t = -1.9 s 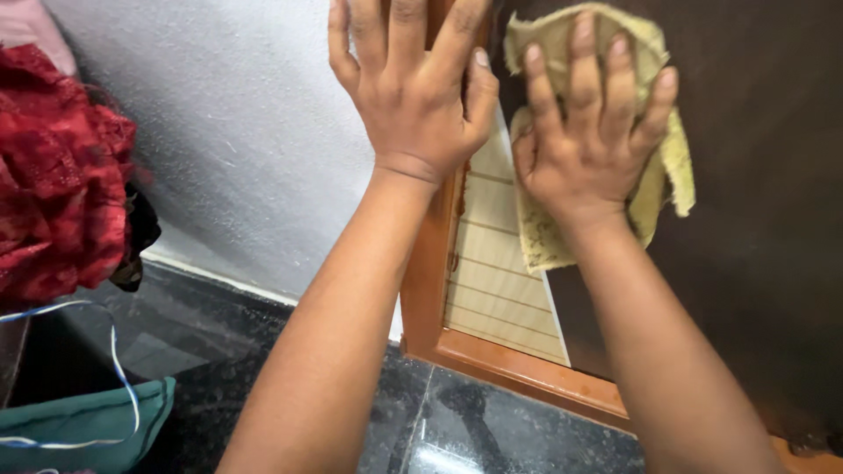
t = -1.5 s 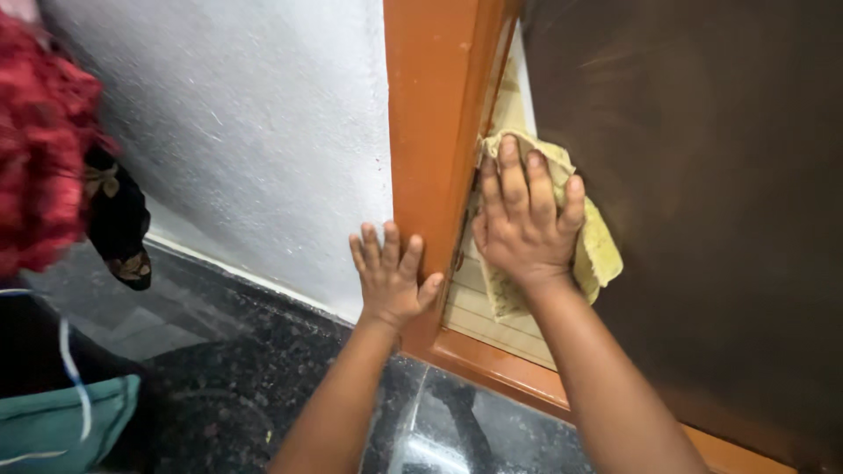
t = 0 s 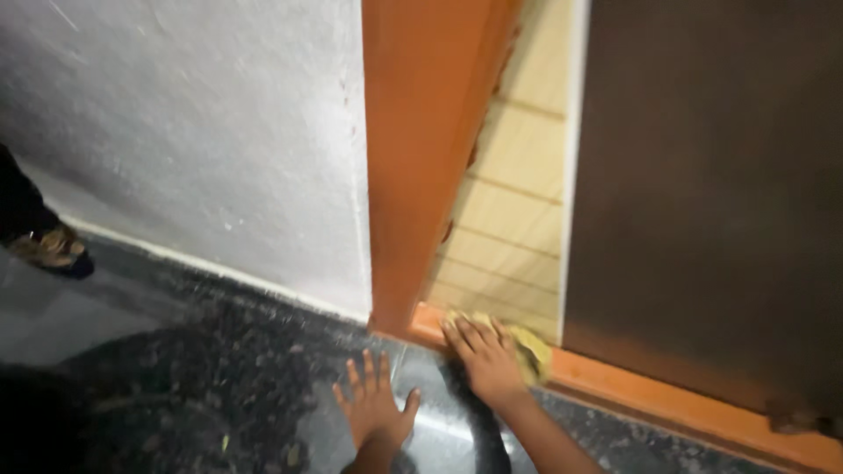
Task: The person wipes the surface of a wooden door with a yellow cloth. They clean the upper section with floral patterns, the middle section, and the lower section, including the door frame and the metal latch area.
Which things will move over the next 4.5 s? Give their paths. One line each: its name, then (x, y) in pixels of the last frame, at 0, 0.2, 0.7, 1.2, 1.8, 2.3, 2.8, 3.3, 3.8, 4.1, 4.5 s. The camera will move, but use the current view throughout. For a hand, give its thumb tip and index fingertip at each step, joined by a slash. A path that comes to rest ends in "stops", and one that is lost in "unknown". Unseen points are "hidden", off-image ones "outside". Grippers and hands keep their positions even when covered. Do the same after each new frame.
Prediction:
yellow cloth: (507, 345) (513, 324) (697, 86) (540, 247) (516, 333) (550, 357) outside (602, 254) (538, 328) (584, 361) (820, 222)
left hand: (416, 392)/(380, 355) (421, 390)/(386, 354) (426, 390)/(393, 352) (429, 391)/(393, 354) (433, 392)/(398, 355) (431, 392)/(396, 357) (432, 392)/(399, 357) (434, 395)/(400, 359) (436, 393)/(401, 358) (433, 394)/(398, 359) (426, 391)/(391, 358)
right hand: (470, 363)/(449, 325) (520, 355)/(502, 315) (615, 70)/outside (476, 239)/(475, 209) (477, 354)/(461, 321) (556, 358)/(537, 319) (784, 114)/outside (553, 263)/(535, 235) (510, 350)/(487, 320) (552, 371)/(532, 344) (802, 254)/(795, 234)

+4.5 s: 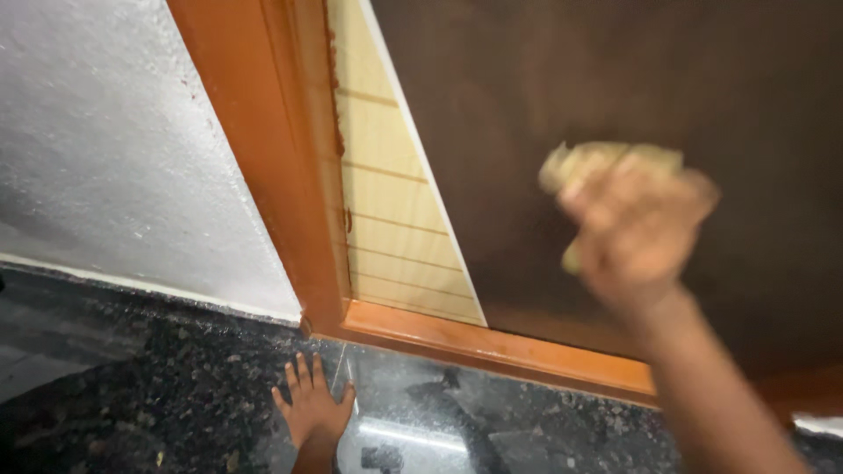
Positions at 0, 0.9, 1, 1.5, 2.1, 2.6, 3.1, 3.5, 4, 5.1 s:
yellow cloth: (603, 178) (493, 265) (480, 276) (476, 329) (542, 353) (390, 333) (519, 345) (446, 345) (515, 357) (548, 361)
left hand: (348, 386)/(313, 356) (347, 393)/(310, 362) (347, 393)/(310, 363) (347, 394)/(309, 364) (344, 391)/(302, 363) (341, 388)/(299, 358) (337, 378)/(298, 350) (333, 377)/(292, 349) (314, 390)/(268, 362) (493, 342)/(423, 334)
right hand: (600, 209)/(581, 191) (444, 277)/(430, 250) (437, 286)/(419, 264) (435, 359)/(420, 328) (499, 357)/(491, 333) (348, 343)/(343, 314) (496, 357)/(486, 328) (407, 351)/(411, 323) (495, 368)/(493, 334) (543, 369)/(535, 342)

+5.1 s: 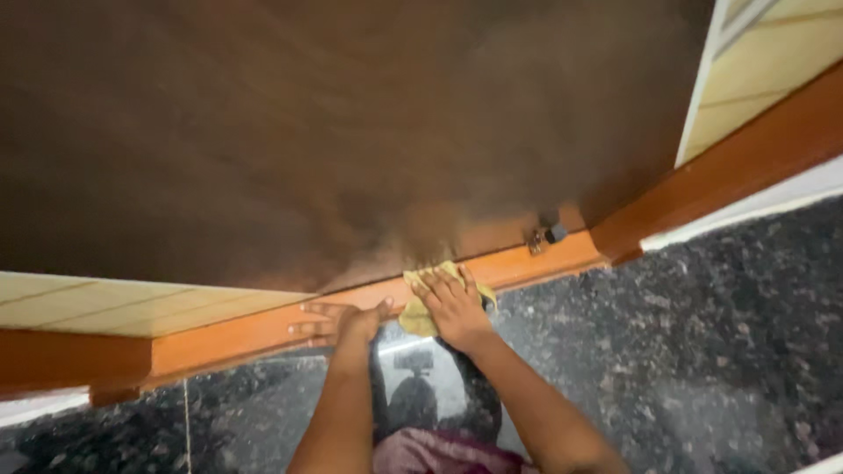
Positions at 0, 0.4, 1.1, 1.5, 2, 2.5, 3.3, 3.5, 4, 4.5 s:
yellow cloth: (439, 296) (505, 291) (569, 263) (545, 271) (558, 282) (730, 94) (596, 233) (597, 238) (664, 170) (593, 233)
left hand: (391, 294)/(320, 310) (387, 299)/(310, 312) (393, 291)/(355, 307) (397, 286)/(367, 303) (402, 294)/(369, 306) (408, 304)/(371, 302) (404, 291)/(363, 302) (408, 293)/(377, 307) (405, 295)/(346, 306) (402, 288)/(322, 299)
right hand: (435, 306)/(420, 282) (486, 301)/(496, 262) (590, 266)/(596, 237) (542, 279)/(554, 241) (575, 282)/(581, 252) (674, 118)/(820, 42) (580, 244)/(608, 222) (600, 224)/(618, 219) (676, 159)/(704, 151) (587, 240)/(597, 226)

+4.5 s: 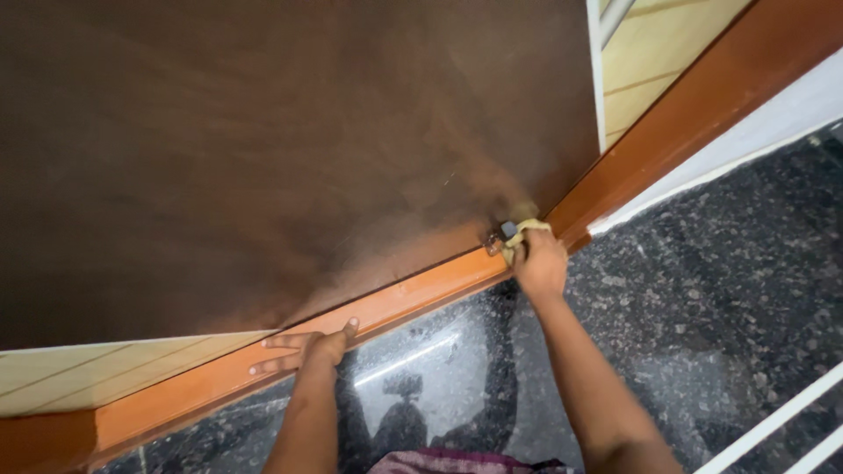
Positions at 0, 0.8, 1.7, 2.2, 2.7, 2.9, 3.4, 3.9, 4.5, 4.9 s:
yellow cloth: (524, 237) (525, 129) (550, 93) (335, 207) (564, 36) (444, 53) (332, 141) (202, 89) (268, 267) (321, 154)
left hand: (357, 318)/(271, 344) (364, 319)/(323, 338) (354, 319)/(305, 336) (359, 316)/(273, 338) (358, 311)/(271, 333) (357, 312)/(273, 332) (357, 317)/(272, 337) (356, 320)/(274, 335) (352, 324)/(275, 335) (346, 325)/(261, 340)
right hand: (521, 244)/(526, 231) (492, 160)/(530, 106) (513, 120)/(572, 69) (335, 221)/(310, 199) (536, 39)/outside (397, 92)/(434, 16) (310, 170)/(305, 134) (164, 148)/(119, 81) (252, 294)/(209, 280) (285, 182)/(265, 133)

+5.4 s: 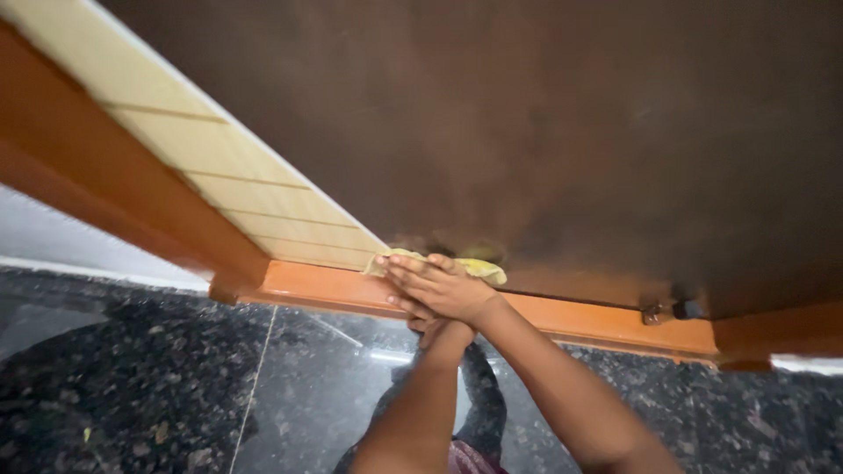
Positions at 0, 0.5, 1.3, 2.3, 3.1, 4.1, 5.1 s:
yellow cloth: (441, 266) (734, 226) (519, 260) (634, 295) (583, 302) (573, 296) (551, 284)
left hand: (494, 306)/(424, 275) (498, 297)/(413, 271) (492, 293)/(414, 271) (500, 299)/(412, 275) (488, 303)/(400, 279) stops
right hand: (405, 295)/(389, 265) (672, 242)/(735, 215) (487, 269)/(501, 245) (611, 275)/(669, 284) (529, 310)/(527, 287) (544, 308)/(541, 296) (530, 280)/(541, 271)

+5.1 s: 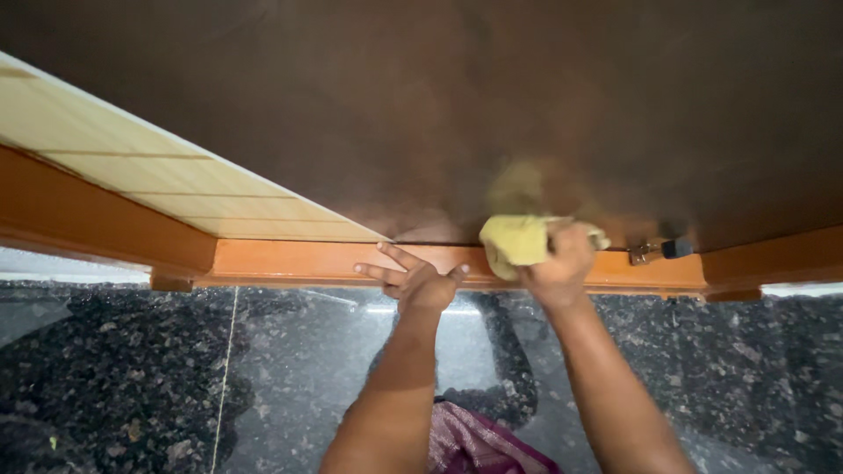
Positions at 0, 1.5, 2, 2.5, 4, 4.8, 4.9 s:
yellow cloth: (531, 244) (427, 248) (533, 246) (426, 210) (561, 256) (525, 267) (529, 266)
left hand: (467, 266)/(373, 247) (443, 268)/(407, 235) (462, 260)/(367, 243) (458, 265)/(372, 239) (460, 265)/(366, 250) (439, 289)/(367, 254) (404, 305)/(340, 262)
right hand: (509, 242)/(518, 231) (441, 275)/(411, 251) (547, 249)/(504, 255) (442, 246)/(413, 219) (528, 249)/(565, 243) (477, 268)/(525, 254) (479, 269)/(528, 253)

